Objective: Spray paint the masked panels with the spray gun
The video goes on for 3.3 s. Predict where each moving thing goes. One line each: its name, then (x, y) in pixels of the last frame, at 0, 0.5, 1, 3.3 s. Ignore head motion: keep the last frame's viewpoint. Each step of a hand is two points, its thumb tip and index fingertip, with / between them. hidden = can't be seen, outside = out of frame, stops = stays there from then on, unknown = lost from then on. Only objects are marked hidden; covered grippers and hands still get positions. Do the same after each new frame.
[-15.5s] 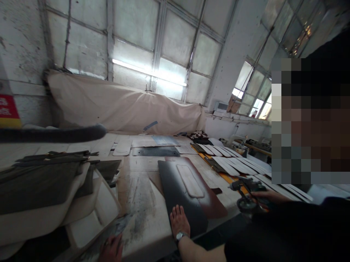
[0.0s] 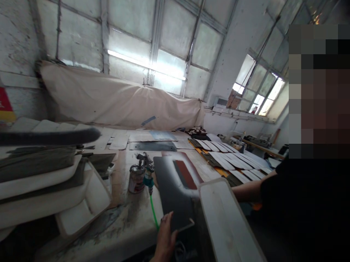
dark masking sheet: (171, 192) (171, 187) (181, 157) (181, 130)
left hand: (175, 231)/(172, 212) (186, 223)/(188, 203) (175, 158)/(176, 158) (179, 119)/(175, 118)

